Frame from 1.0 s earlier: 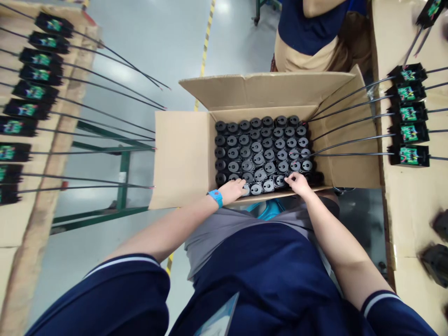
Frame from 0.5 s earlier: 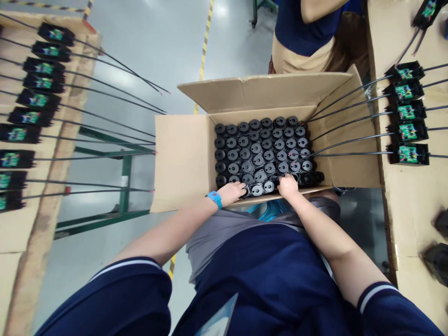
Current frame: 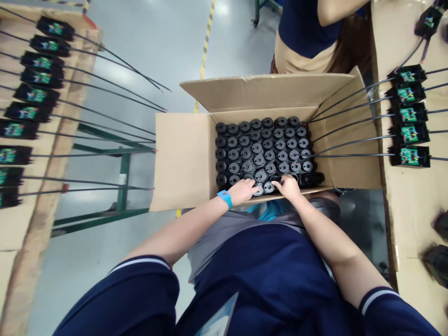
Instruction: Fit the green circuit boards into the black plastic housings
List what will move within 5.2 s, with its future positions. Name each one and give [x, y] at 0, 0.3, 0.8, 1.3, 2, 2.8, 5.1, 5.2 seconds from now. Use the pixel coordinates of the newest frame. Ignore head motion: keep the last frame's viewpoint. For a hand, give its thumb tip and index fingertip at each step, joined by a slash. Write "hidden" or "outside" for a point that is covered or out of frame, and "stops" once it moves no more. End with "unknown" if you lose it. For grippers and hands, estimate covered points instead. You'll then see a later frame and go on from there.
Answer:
stack of round black plastic caps: hidden hidden hidden hidden [267, 185] [280, 170] hidden hidden
left hand: [254, 193]/[256, 192] [257, 192]/[256, 194] [256, 192]/[257, 194] [253, 197]/[253, 193] [266, 180]/[261, 178] [266, 182]/[261, 163] unknown
right hand: [275, 182]/[281, 184] [274, 185]/[276, 181] [269, 191]/[269, 189] [268, 191]/[268, 188] [270, 173]/[270, 182] [290, 157]/[277, 159] unknown

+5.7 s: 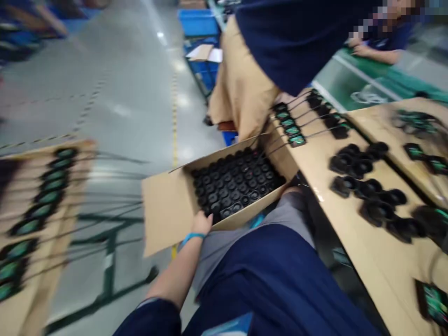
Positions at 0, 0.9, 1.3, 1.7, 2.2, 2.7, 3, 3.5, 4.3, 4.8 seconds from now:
left hand: [214, 214]/[209, 212] [208, 213]/[207, 213] [210, 214]/[207, 212] [210, 210]/[206, 212] [214, 209]/[212, 209] [219, 209]/[216, 209] [219, 208]/[216, 208] [219, 208]/[216, 208] [213, 204]/[211, 207] [223, 203]/[222, 204]

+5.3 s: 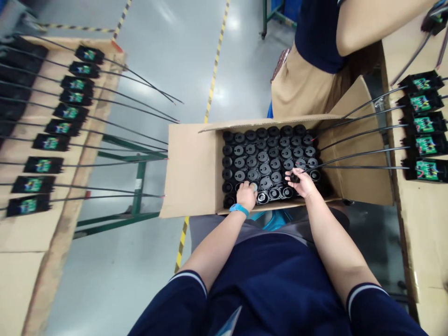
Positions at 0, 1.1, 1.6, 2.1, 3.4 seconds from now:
stack of round black plastic caps: [294, 177] hidden [313, 178] [310, 167] [312, 167]
left hand: [256, 191]/[255, 189] [232, 177]/[230, 175] [234, 177]/[231, 176] [234, 177]/[233, 177] [226, 169]/[231, 169]
right hand: [291, 169]/[289, 173] [273, 183]/[273, 179] [313, 169]/[311, 171] [310, 166]/[311, 164] [308, 169]/[311, 166]

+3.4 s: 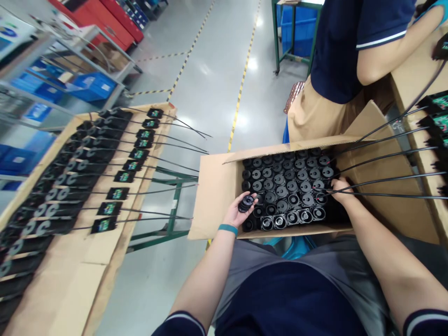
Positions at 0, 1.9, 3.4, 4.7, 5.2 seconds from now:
stack of round black plastic caps: [332, 188] [316, 190] [301, 222] hidden outside
left hand: [244, 195]/[249, 194] [261, 203]/[259, 202] [307, 235]/[307, 213] [284, 230]/[280, 213] [317, 182]/[309, 174]
right hand: [327, 190]/[331, 187] [316, 190]/[316, 186] [309, 210]/[295, 215] unknown

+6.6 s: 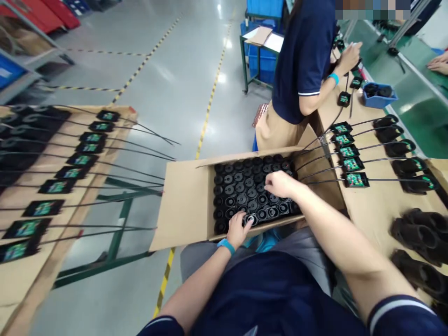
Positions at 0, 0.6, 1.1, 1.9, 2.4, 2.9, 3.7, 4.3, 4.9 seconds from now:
left hand: [249, 221]/[246, 214] [246, 202]/[243, 198] [246, 201]/[244, 200] [253, 206]/[254, 206] [254, 210]/[253, 207] [254, 212]/[255, 207] [221, 193]/[220, 192] stops
right hand: [269, 188]/[270, 188] [259, 193]/[261, 190] [260, 191]/[260, 189] [259, 194]/[260, 194] [252, 193]/[251, 194] [251, 194]/[251, 193] [251, 194]/[249, 195] [250, 195]/[248, 195] [280, 182]/[277, 187]

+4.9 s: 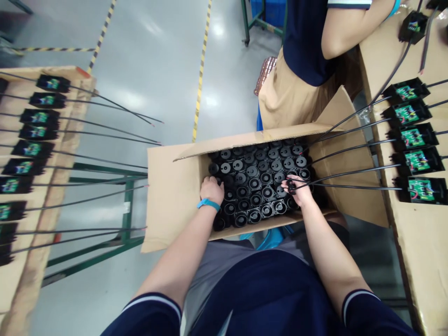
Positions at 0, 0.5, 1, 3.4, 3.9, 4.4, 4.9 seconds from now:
stack of round black plastic caps: [291, 186] [300, 168] [299, 166] hidden [287, 174] [254, 211] [257, 227]
right hand: [291, 176]/[286, 179] [296, 165]/[299, 163] [297, 165]/[300, 165] [284, 167]/[283, 166] [286, 165]/[286, 175] unknown

